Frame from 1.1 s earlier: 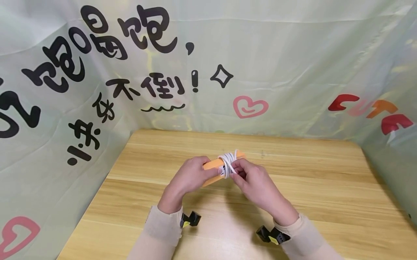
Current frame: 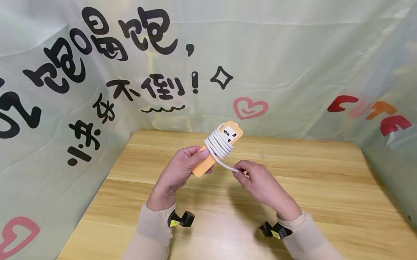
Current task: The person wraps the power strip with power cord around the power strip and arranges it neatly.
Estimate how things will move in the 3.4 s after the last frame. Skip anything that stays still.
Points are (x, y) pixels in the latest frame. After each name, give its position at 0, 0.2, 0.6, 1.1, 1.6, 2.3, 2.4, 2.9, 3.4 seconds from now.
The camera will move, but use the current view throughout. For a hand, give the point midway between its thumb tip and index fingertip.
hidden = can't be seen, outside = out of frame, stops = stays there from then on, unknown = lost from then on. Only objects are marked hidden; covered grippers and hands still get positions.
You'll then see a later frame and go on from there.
orange power strip with white cord: (218, 149) (217, 148) (214, 145) (213, 146) (229, 198) (234, 215) (235, 212) (235, 182) (242, 190)
left hand: (214, 154) (214, 154) (210, 150) (208, 151) (224, 197) (230, 211) (233, 206) (231, 182) (242, 190)
right hand: (238, 175) (240, 174) (241, 172) (243, 171) (245, 184) (232, 193) (231, 190) (250, 167) (249, 170)

